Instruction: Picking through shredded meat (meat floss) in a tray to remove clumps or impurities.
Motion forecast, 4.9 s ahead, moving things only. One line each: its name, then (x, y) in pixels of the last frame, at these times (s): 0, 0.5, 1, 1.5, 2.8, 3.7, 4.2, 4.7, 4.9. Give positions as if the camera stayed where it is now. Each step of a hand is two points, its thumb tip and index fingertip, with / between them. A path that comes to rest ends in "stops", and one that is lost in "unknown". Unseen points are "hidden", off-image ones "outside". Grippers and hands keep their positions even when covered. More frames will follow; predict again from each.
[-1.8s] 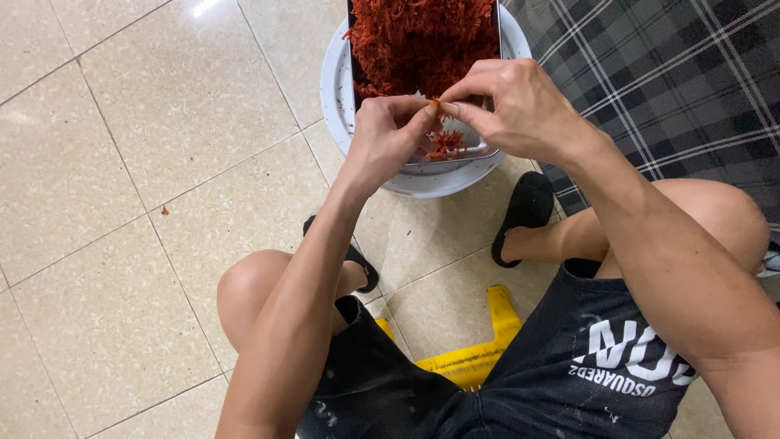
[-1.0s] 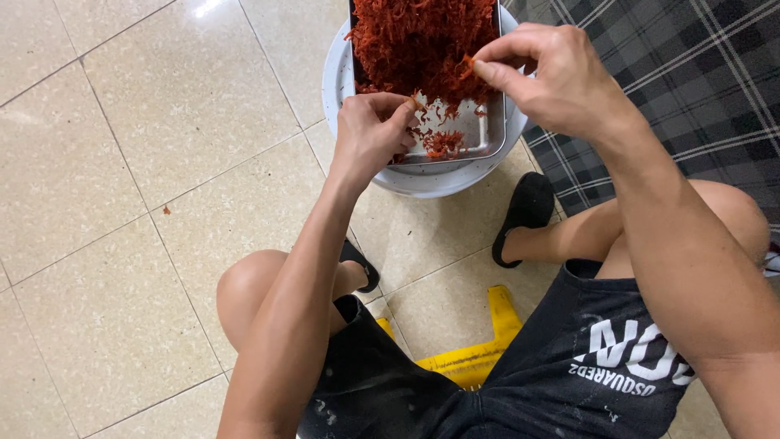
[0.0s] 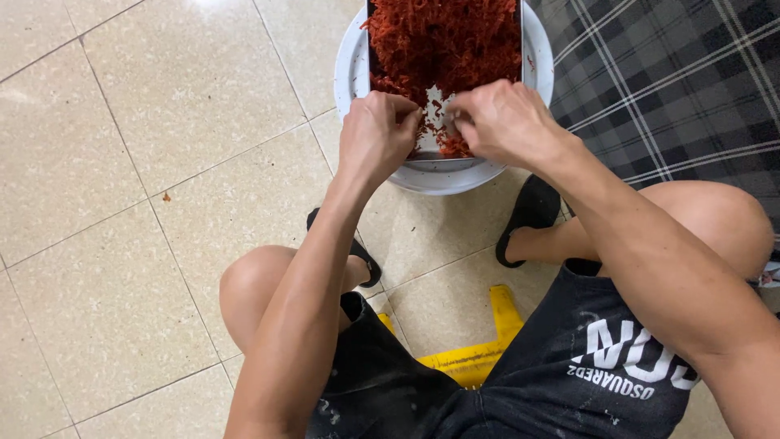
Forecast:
small clump of red meat floss: hidden hidden (438, 100) (439, 87) (435, 87) (437, 87) (436, 74) (438, 83) (440, 84)
left hand: (412, 115)/(416, 108) (418, 113)/(420, 110) (437, 102)/(437, 96) (426, 87)/(425, 83) (428, 81)/(426, 83) (438, 92)/(434, 85) (412, 73)/(417, 67) (438, 89)/(439, 77) (439, 91)/(440, 81)
right hand: (470, 122)/(454, 111) (453, 104)/(452, 104) (453, 101)/(450, 95) (462, 89)/(460, 83) (454, 97)/(447, 90) (452, 93)/(447, 90) (465, 80)/(461, 78) (456, 87)/(450, 84) (457, 90)/(451, 87)

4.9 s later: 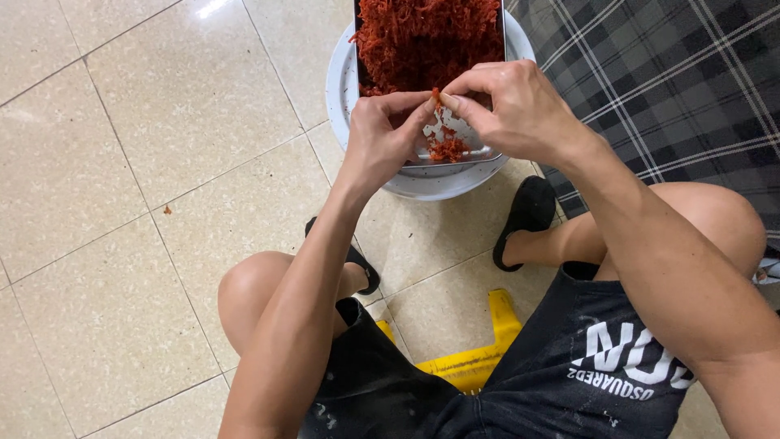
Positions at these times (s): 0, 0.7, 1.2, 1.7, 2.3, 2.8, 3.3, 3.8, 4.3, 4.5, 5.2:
small clump of red meat floss: (436, 95) (438, 97) (458, 86) (446, 97) (436, 95) (443, 90) (465, 109) hidden hidden hidden hidden
left hand: (435, 101)/(437, 92) (436, 102)/(440, 96) (413, 81)/(417, 77) (437, 102)/(440, 102) (439, 103)/(442, 103) (426, 104)/(428, 98) (437, 135)/(443, 136) (435, 142)/(444, 133) (421, 122)/(425, 116) (416, 115)/(418, 107) (405, 103)/(401, 99)
right hand: (453, 100)/(447, 98) (451, 103)/(447, 98) (472, 89)/(469, 87) (461, 97)/(458, 92) (455, 105)/(449, 101) (467, 90)/(464, 86) (484, 117)/(479, 110) (498, 112)/(486, 106) (473, 133)/(461, 121) (462, 141)/(454, 120) (456, 149)/(452, 144)

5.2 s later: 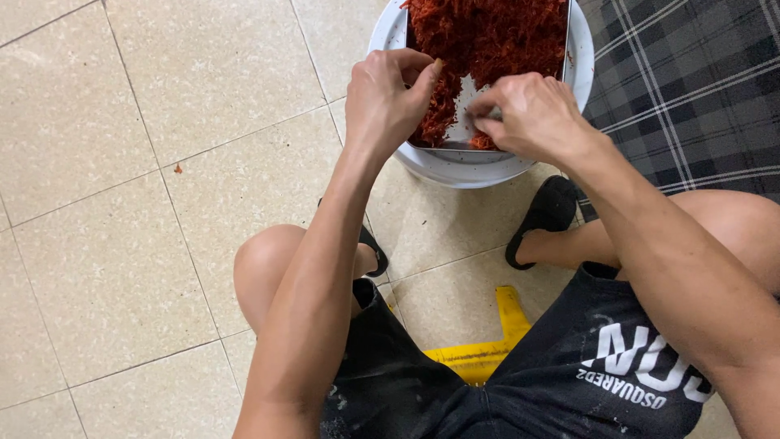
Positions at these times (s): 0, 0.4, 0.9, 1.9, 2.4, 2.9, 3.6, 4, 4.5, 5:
small clump of red meat floss: hidden (463, 91) (470, 64) (476, 70) (473, 77) (471, 74) (471, 73) (473, 69) hidden hidden
left hand: (436, 67)/(430, 63) (435, 70)/(428, 66) (426, 89)/(436, 54) (465, 70)/(467, 64) (468, 78)/(465, 77) (468, 76)/(463, 71) (469, 78)/(464, 74) (452, 77)/(449, 71) (466, 86)/(463, 79) (487, 115)/(477, 109)
right hand: (479, 125)/(475, 119) (471, 102)/(471, 87) (490, 76)/(483, 63) (489, 75)/(485, 68) (487, 74)/(482, 70) (488, 75)/(485, 66) (486, 78)/(481, 73) (499, 64)/(496, 61) (490, 98)/(501, 89) (506, 100)/(513, 93)

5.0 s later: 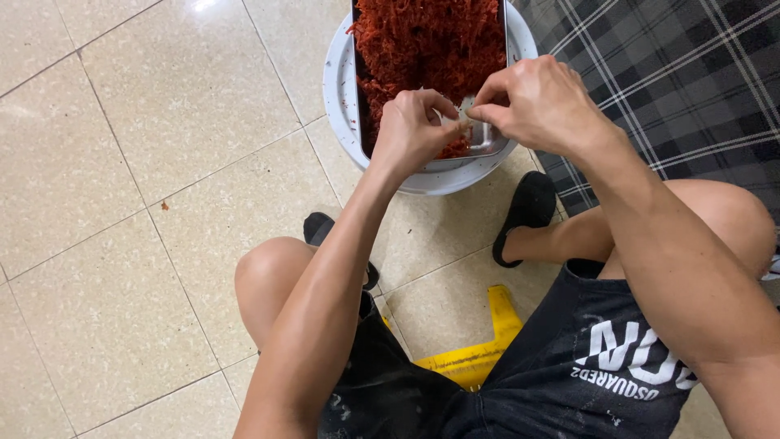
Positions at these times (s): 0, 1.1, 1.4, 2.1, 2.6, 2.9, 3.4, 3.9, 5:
left hand: (460, 127)/(450, 122) (437, 99)/(438, 33) (435, 91)/(448, 77) (431, 83)/(439, 87) (439, 90)/(440, 91) (444, 98)/(450, 97) (444, 98)/(448, 97) (446, 94)/(446, 94) (432, 114)/(433, 111)
right hand: (475, 111)/(483, 104) (457, 98)/(457, 91) (467, 86)/(462, 78) (462, 88)/(459, 85) (465, 88)/(461, 84) (462, 90)/(461, 89) (458, 94)/(459, 92) (460, 93)/(459, 94) (471, 107)/(463, 100)

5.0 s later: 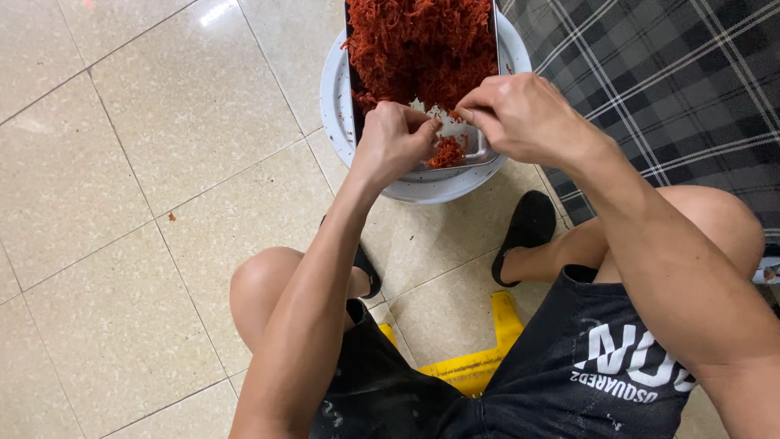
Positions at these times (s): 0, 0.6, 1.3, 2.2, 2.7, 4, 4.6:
small clump of red meat floss: hidden hidden (442, 87) (452, 93) (449, 97) (442, 106) (452, 140)
left hand: (434, 122)/(435, 119) (430, 81)/(441, 96) (432, 94)/(442, 76) (443, 106)/(447, 100) (440, 101)/(450, 99) (436, 111)/(438, 102) (442, 137)/(434, 131)
right hand: (473, 114)/(465, 107) (459, 122)/(467, 112) (453, 94)/(457, 86) (472, 64)/(476, 68) (459, 95)/(458, 87) (458, 107)/(454, 100) (467, 132)/(471, 120)

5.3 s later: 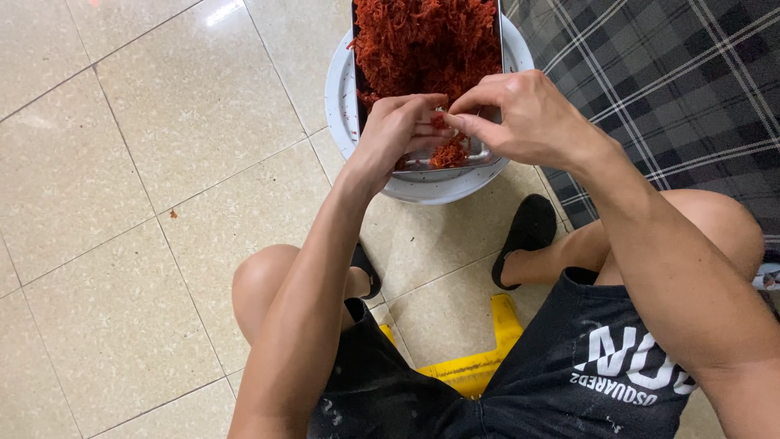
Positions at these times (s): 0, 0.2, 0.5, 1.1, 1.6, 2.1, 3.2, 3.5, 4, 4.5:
small clump of red meat floss: (439, 121) (445, 112) (448, 109) (450, 103) (454, 105) (456, 113) (455, 104) (454, 101) (456, 115) (455, 115)
left hand: (423, 99)/(445, 99) (434, 113)/(443, 89) (436, 106)/(444, 86) (431, 109)/(438, 87) (439, 104)/(443, 100) (447, 110)/(452, 106) (437, 105)/(436, 97) (432, 104)/(430, 98) (445, 118)/(445, 107) (443, 117)/(442, 104)
right hand: (457, 123)/(458, 113) (464, 108)/(461, 103) (462, 107)/(461, 101) (473, 89)/(472, 86) (474, 91)/(474, 89) (467, 108)/(461, 104) (478, 98)/(476, 94) (482, 89)/(480, 82) (465, 114)/(460, 108) (464, 109)/(459, 98)

